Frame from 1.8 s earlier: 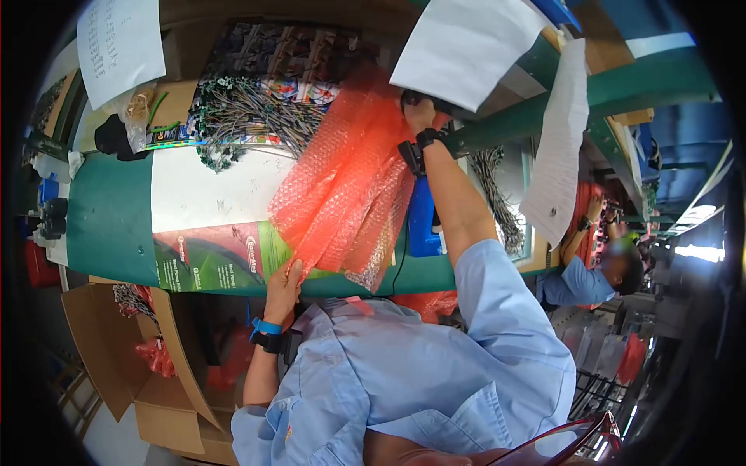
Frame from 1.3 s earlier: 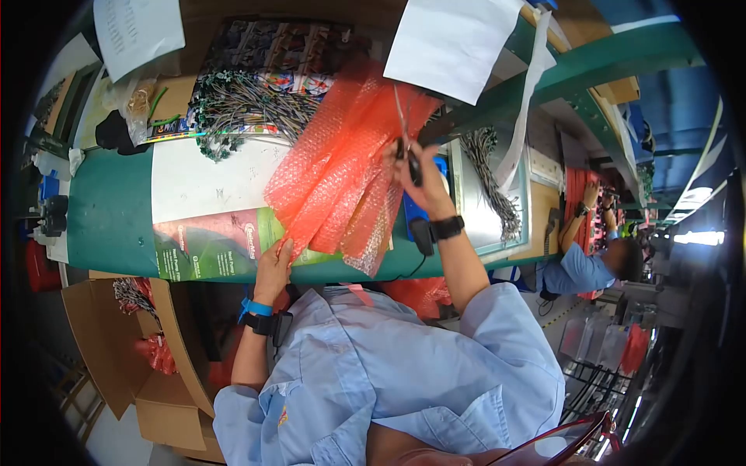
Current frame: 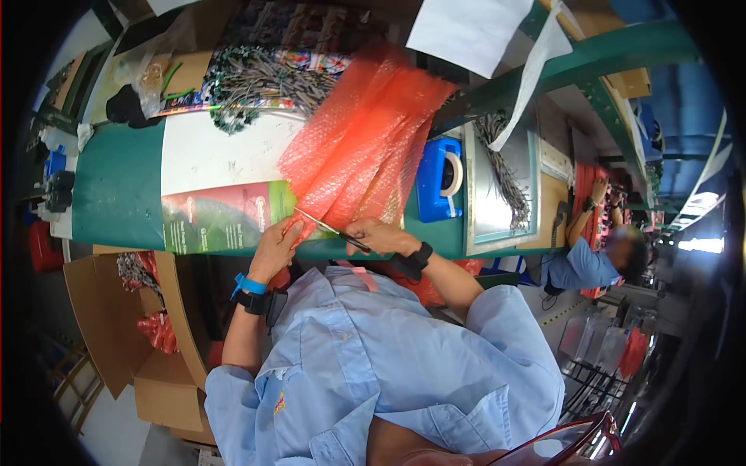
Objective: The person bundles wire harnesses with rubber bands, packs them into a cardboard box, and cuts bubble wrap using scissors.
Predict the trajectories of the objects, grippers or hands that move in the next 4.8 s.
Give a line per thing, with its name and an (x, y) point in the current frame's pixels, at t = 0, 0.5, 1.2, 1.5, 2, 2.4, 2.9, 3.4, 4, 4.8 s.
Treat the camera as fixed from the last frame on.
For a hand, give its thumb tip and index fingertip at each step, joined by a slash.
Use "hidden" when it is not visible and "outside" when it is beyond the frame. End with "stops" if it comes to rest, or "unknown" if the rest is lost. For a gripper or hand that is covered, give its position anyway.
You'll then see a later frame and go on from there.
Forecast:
black-handled scissors: (338, 233) (357, 210) (419, 61) (425, 79) (414, 115) (373, 240) (342, 239) (342, 237) (332, 233) (435, 69)
long red bubble wrap strip: (342, 169) (326, 238) (356, 159) (353, 159) (349, 157) (348, 166) (351, 170) (353, 170) (331, 238) (361, 157)
left hand: (302, 224)/(306, 229) (333, 261)/(315, 206) (332, 230)/(335, 230) (308, 218)/(309, 222) (304, 218)/(299, 222) (302, 220)/(299, 228) (306, 226)/(307, 232) (308, 225)/(310, 233) (342, 254)/(331, 202) (322, 221)/(323, 230)
right hand: (350, 249)/(353, 250) (335, 257)/(333, 218) (423, 63)/(430, 66) (416, 83)/(423, 88) (402, 131)/(408, 119) (375, 259)/(375, 252) (354, 263)/(356, 250) (352, 254)/(359, 253) (333, 252)/(339, 221) (434, 67)/(441, 70)

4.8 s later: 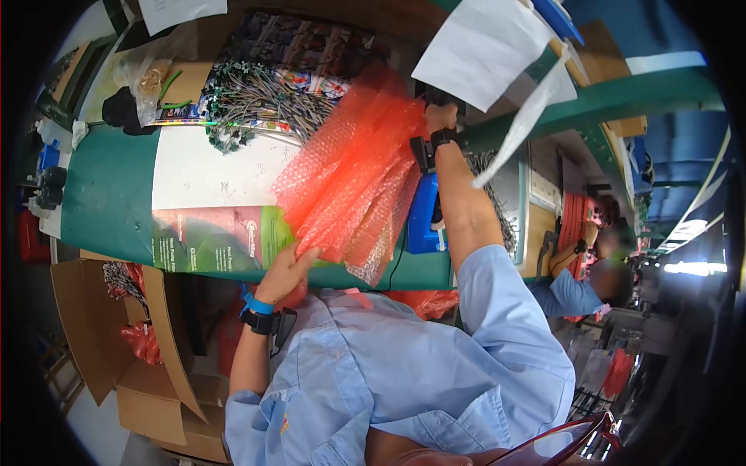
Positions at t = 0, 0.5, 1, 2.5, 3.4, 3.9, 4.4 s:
black-handled scissors: (434, 100) (423, 112) (398, 174) (335, 273) (435, 95) (424, 103) (437, 105)
long red bubble wrap strip: (356, 189) (346, 188) (339, 192) (277, 269) (357, 213) (349, 192) (346, 187)
left hand: (315, 253)/(314, 261) (298, 245)/(297, 254) (297, 244)/(295, 249) (293, 275)/(287, 252) (324, 301)/(328, 295) (300, 239)/(304, 251) (300, 236)/(298, 246)
right hand: (433, 99)/(439, 101) (414, 111)/(415, 115) (384, 175)/(385, 179) (341, 303)/(337, 284) (427, 102)/(437, 100) (410, 102)/(416, 99) (423, 108)/(428, 109)

